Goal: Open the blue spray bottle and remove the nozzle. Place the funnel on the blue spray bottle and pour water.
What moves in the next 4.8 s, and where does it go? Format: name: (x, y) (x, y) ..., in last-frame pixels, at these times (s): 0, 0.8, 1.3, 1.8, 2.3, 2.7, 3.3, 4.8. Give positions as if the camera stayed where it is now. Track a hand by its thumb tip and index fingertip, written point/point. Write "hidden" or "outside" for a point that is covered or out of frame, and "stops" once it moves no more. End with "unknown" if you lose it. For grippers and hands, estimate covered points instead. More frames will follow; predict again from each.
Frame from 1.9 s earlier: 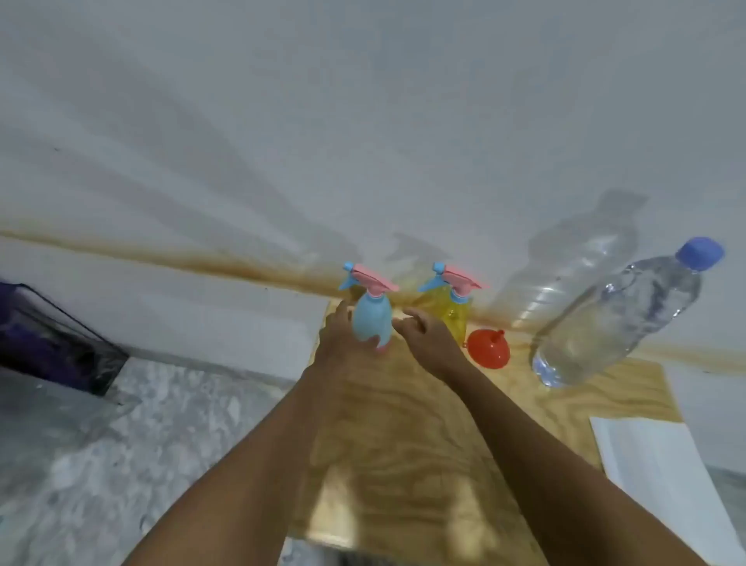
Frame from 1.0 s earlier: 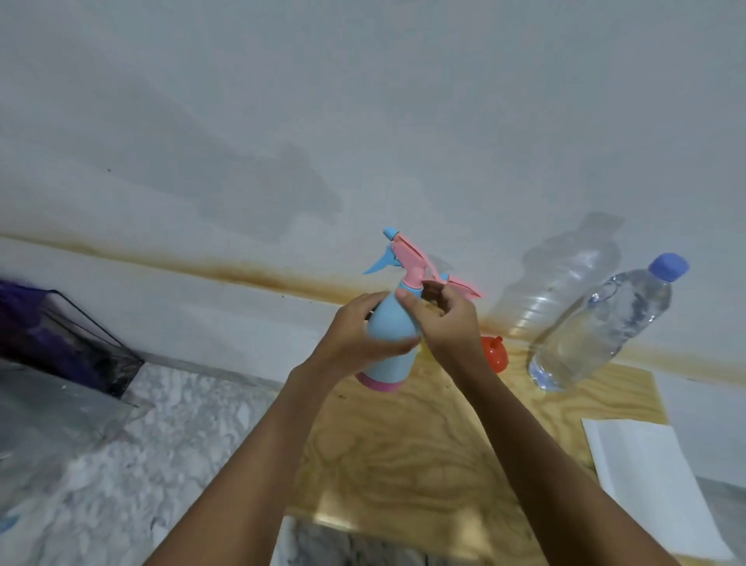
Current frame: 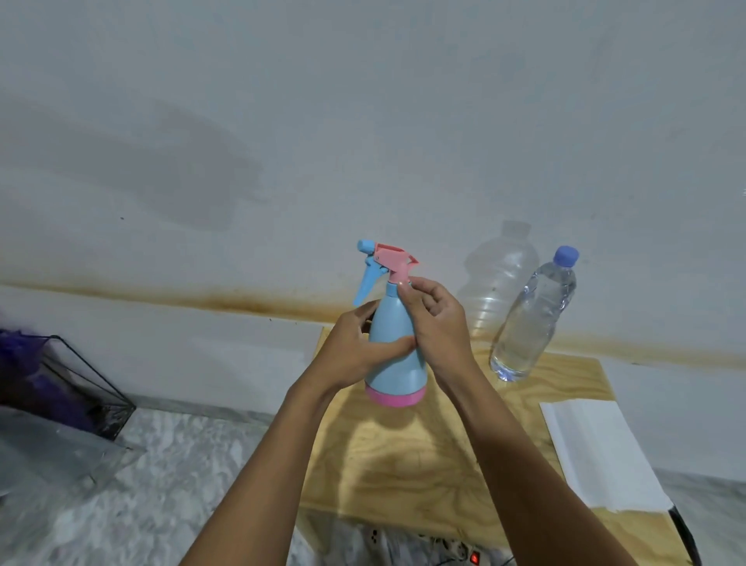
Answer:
light blue spray bottle body: (395, 352) (390, 355) (383, 353) (385, 352) (380, 361) (399, 388) (423, 405) (425, 409)
pink and blue spray nozzle: (389, 261) (406, 255) (376, 255) (419, 244) (537, 215) (476, 320) (449, 383) (449, 396)
left hand: (417, 337)/(408, 310) (413, 337)/(406, 311) (408, 338)/(395, 308) (408, 345)/(384, 294) (401, 355)/(374, 311) (417, 392)/(390, 355) (442, 417)/(415, 384) (443, 409)/(411, 371)
right hand: (396, 285)/(402, 284) (390, 282)/(397, 270) (386, 283)/(396, 268) (414, 264)/(404, 258) (521, 240)/(512, 227) (478, 337)/(482, 335) (456, 392)/(450, 397) (477, 339)/(479, 336)

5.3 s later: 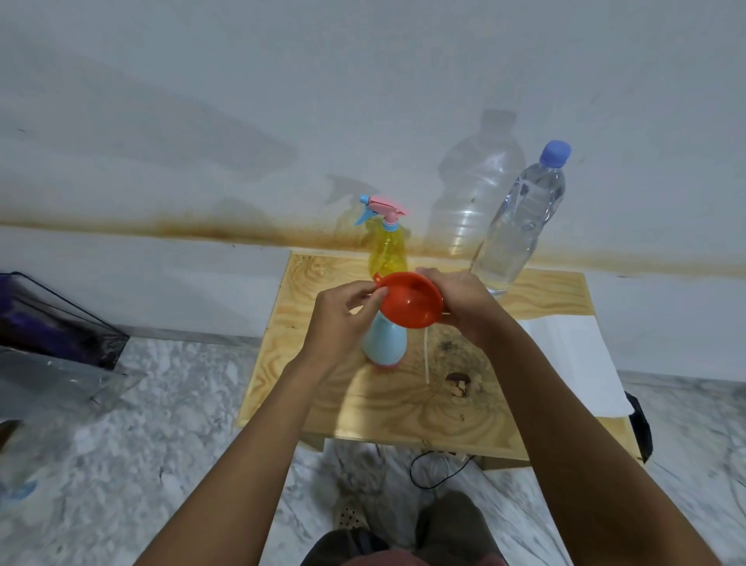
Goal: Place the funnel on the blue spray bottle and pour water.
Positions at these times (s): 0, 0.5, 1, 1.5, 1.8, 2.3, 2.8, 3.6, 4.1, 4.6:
red plastic funnel: (409, 299) (387, 295) (386, 297) stops
clear plastic water bottle: (518, 228) (518, 228) (518, 228) (518, 228) (518, 228) (518, 228) (552, 207) (561, 278) (547, 300) (558, 303)
blue bottle cap: (555, 154) (555, 154) (555, 154) (555, 154) (555, 154) (555, 154) (555, 153) (562, 215) (542, 234) (567, 233)
left hand: (383, 293)/(386, 286) (365, 295)/(368, 309) (372, 298)/(360, 288) (371, 299)/(363, 290) (372, 295)/(359, 282) (524, 250)/(498, 206) (550, 224)/(528, 188) (545, 294)/(521, 249) (537, 313)/(494, 253) (550, 290)/(521, 234)
right hand: (417, 269)/(414, 288) (416, 291)/(411, 287) (414, 295)/(407, 287) (417, 292)/(411, 284) (427, 287)/(424, 275) (540, 201)/(577, 178) (524, 201)/(537, 170) (532, 256)/(544, 227) (516, 276)/(522, 242) (536, 239)/(548, 230)

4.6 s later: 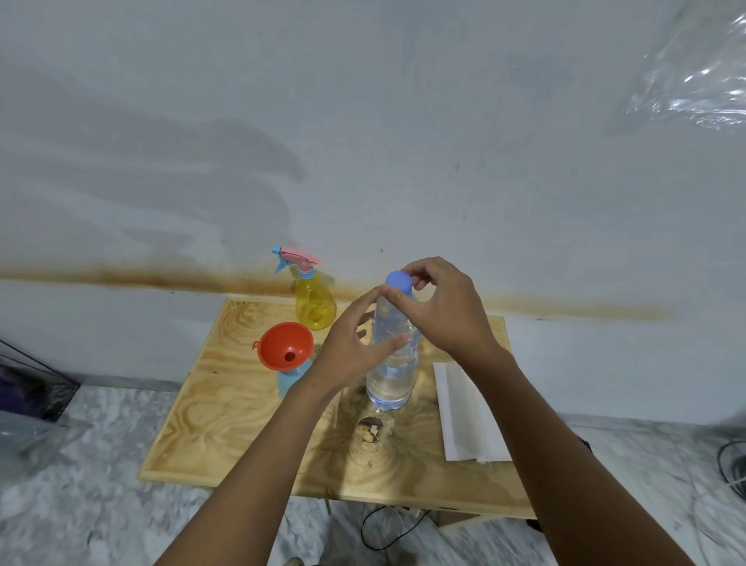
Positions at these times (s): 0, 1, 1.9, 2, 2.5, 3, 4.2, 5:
clear plastic water bottle: (394, 345) (396, 347) (395, 346) (395, 346) (395, 347) (395, 344) (393, 342) (376, 345)
blue bottle cap: (399, 282) (402, 283) (399, 282) (399, 283) (451, 331) (420, 426) stops
left hand: (409, 333)/(388, 283) (408, 335)/(389, 289) (408, 335)/(385, 286) (408, 336)/(383, 286) (406, 336)/(385, 286) (409, 338)/(390, 290) (403, 322)/(392, 290) (268, 337)/(257, 327)
right hand: (383, 288)/(398, 279) (387, 286)/(393, 272) (384, 291)/(393, 268) (390, 292)/(388, 276) (446, 341)/(447, 317) (416, 428)/(418, 413) (369, 348)/(407, 296) (346, 331)/(379, 275)

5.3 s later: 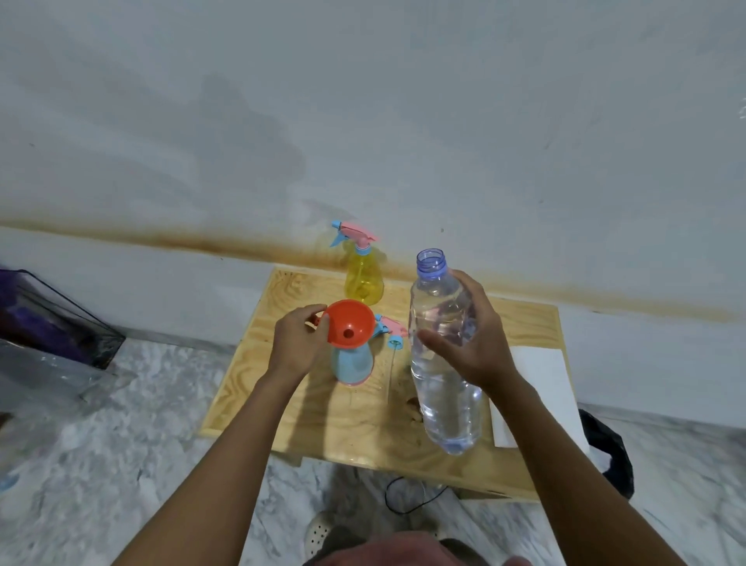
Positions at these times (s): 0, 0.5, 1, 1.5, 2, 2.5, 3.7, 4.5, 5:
clear plastic water bottle: (444, 354) (426, 398) (414, 409) (414, 409) (414, 410) (417, 413) (419, 416) (415, 410) (433, 347)
right hand: (419, 329)/(445, 270) (395, 360)/(409, 304) (379, 367)/(385, 319) (378, 363)/(382, 319) (376, 360)/(379, 319) (374, 356)/(377, 321) (371, 355)/(375, 327) (374, 352)/(378, 321) (431, 306)/(452, 272)

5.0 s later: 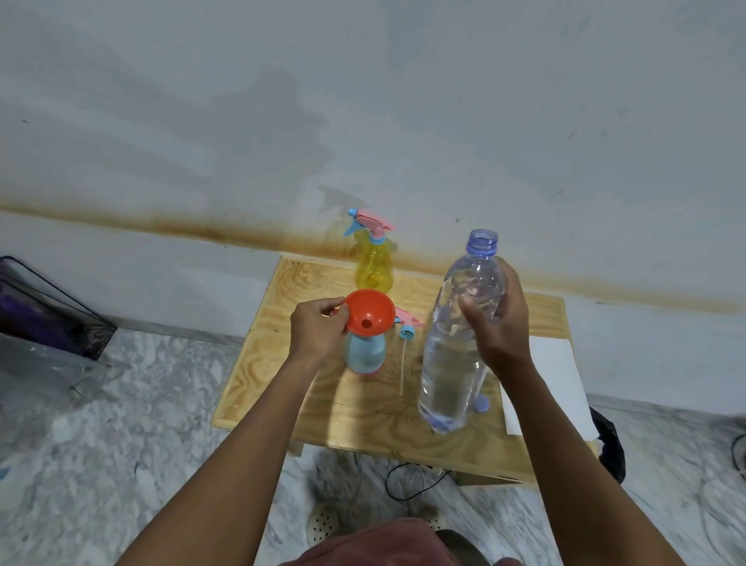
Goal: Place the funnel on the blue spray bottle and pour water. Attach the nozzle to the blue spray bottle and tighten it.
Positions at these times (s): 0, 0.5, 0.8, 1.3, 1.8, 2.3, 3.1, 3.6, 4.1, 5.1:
light blue spray bottle body: (366, 351) (366, 351) (366, 351) (366, 351) (366, 351) (365, 350) (367, 346) (367, 345) (367, 345) (325, 328)
pink and blue spray nozzle: (404, 321) (404, 321) (404, 321) (404, 321) (404, 321) (404, 321) (404, 321) (404, 321) (399, 314) (407, 223)
red plastic funnel: (368, 313) (369, 312) (369, 311) (369, 313) (373, 314) (387, 318) (431, 354) (429, 372) (422, 374) (400, 379)
clear plastic water bottle: (459, 336) (476, 292) (484, 295) stops
left hand: (346, 307)/(344, 300) (345, 305)/(343, 298) (345, 306)/(343, 299) (346, 307)/(344, 300) (331, 310)/(338, 294) (373, 340)/(364, 318) (371, 342)/(364, 318) (373, 342)/(364, 318) (380, 358)/(356, 319) (337, 341)/(327, 302)
right hand: (462, 295)/(479, 261) (469, 266)/(510, 237) (479, 269)/(521, 245) (458, 305)/(499, 306) (396, 314)/(389, 315) (408, 313)/(406, 309) (454, 367)/(448, 361) (454, 381)/(451, 373) (401, 332)/(405, 321) (386, 245)/(377, 236)

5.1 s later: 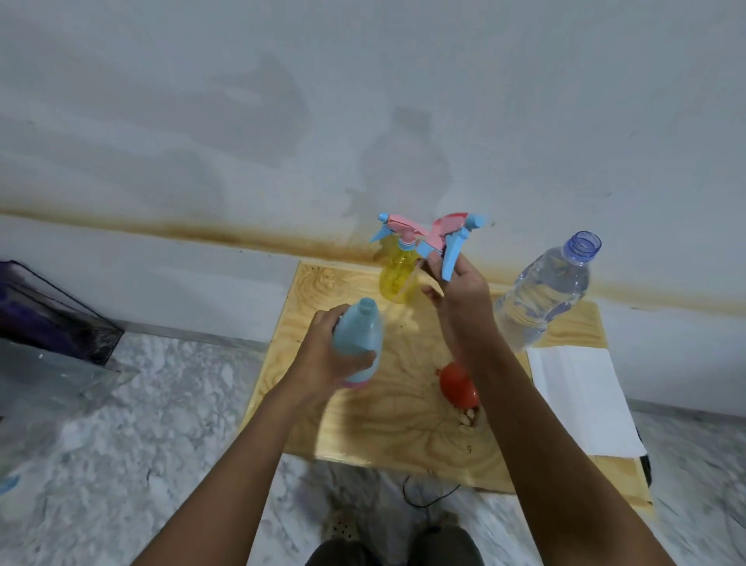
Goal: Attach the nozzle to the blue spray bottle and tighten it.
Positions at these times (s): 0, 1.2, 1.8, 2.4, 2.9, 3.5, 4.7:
light blue spray bottle body: (358, 342) (334, 350) (341, 349) (347, 350) (353, 351) (356, 358) (407, 388)
pink and blue spray nozzle: (450, 230) (358, 268) (356, 245) (385, 261) (386, 265) (372, 258) (421, 285)
left hand: (373, 357)/(362, 316) (362, 350)/(343, 296) (368, 353)/(349, 296) (378, 355)/(357, 298) (379, 353)/(360, 293) (385, 358)/(369, 299) (371, 362)/(352, 329)
right hand: (431, 255)/(420, 246) (352, 294)/(354, 271) (353, 292)/(352, 271) (349, 300)/(359, 288) (363, 298)/(358, 290) (361, 298)/(366, 287) (396, 284)/(377, 291)

